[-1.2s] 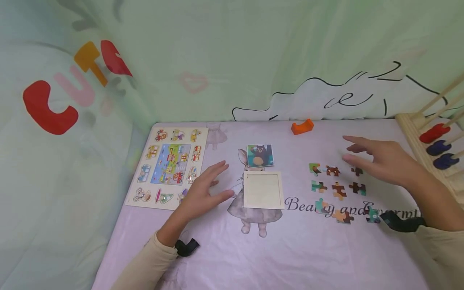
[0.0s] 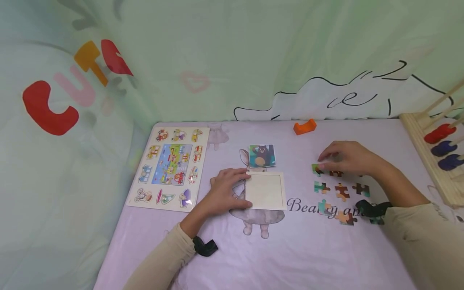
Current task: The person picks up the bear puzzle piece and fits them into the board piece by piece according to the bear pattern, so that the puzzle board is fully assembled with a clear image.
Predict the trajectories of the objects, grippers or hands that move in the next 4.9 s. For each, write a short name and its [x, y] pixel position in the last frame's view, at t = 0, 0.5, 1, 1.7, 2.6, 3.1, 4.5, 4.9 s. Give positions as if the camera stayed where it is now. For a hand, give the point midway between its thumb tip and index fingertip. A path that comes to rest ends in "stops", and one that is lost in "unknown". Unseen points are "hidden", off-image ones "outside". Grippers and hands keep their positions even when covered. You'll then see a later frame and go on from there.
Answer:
green corner puzzle piece: [318, 169] [317, 169] [317, 169] [317, 168] [309, 168] [297, 169] [268, 176] [262, 178]
right hand: [329, 166] [328, 167] [329, 168] [329, 168] [324, 167] [312, 167] [281, 173] [276, 175]

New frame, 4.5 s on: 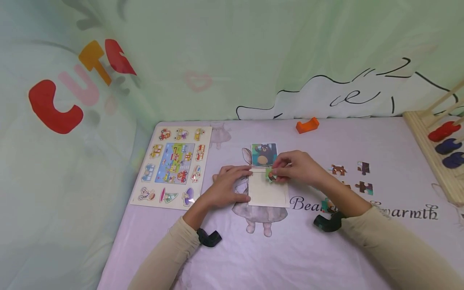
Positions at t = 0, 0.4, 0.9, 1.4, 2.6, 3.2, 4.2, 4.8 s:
green corner puzzle piece: [271, 175] [265, 177] [259, 177] stops
left hand: [262, 185] [262, 184] [262, 184] [262, 184] [262, 184] [263, 180] [265, 175] [265, 175]
right hand: [283, 172] [278, 174] [273, 175] [272, 175] [274, 175] [274, 175] [273, 180] [273, 180]

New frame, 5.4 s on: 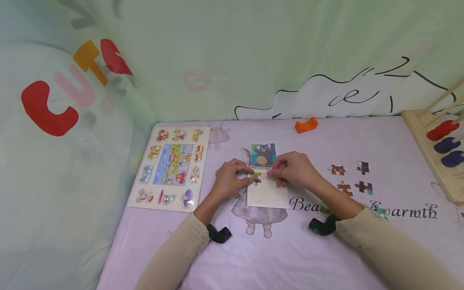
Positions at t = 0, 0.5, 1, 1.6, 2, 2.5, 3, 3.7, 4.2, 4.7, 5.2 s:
brown bear face puzzle piece: [337, 170] [337, 170] [337, 170] [336, 170] [337, 169] [337, 169] [336, 169] [334, 168] [325, 167] [314, 170] [298, 172]
right hand: [282, 174] [320, 162] [346, 160] [350, 166] [351, 168] [351, 168] [352, 168] [351, 168] [341, 167] [330, 168] [313, 171]

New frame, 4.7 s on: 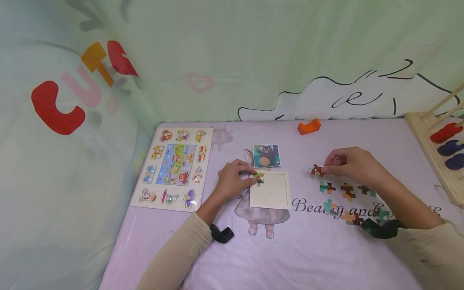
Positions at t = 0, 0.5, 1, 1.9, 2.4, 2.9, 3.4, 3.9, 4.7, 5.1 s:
brown bear face puzzle piece: [317, 171] [300, 173] [288, 176] [272, 179] stops
right hand: [333, 169] [315, 172] [302, 173] [287, 175] [284, 176] [282, 176] [289, 177] stops

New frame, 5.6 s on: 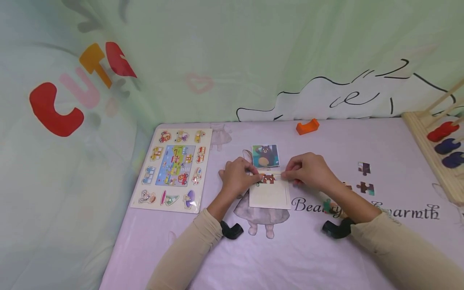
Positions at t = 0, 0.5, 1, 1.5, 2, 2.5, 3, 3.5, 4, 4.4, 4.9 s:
dark corner puzzle piece: [364, 168] [364, 168] [364, 168] [364, 168] [364, 168] [364, 168] [364, 168] [360, 168] [342, 169] [324, 170] [306, 172]
right hand: [295, 176] [319, 167] [352, 159] [372, 158] [376, 164] [376, 165] [376, 166] [373, 163] [351, 163] [333, 165] [315, 168]

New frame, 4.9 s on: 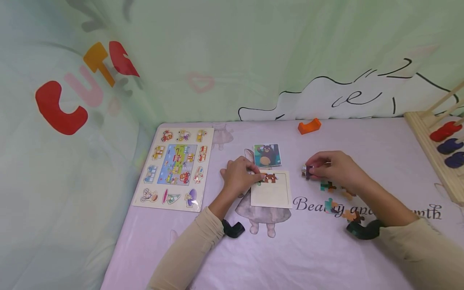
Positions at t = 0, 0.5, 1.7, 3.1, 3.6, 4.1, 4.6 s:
dark corner puzzle piece: [307, 172] [291, 176] [279, 179] stops
right hand: [317, 168] [303, 173] [292, 176] [297, 176] [295, 175] [293, 176] [297, 177]

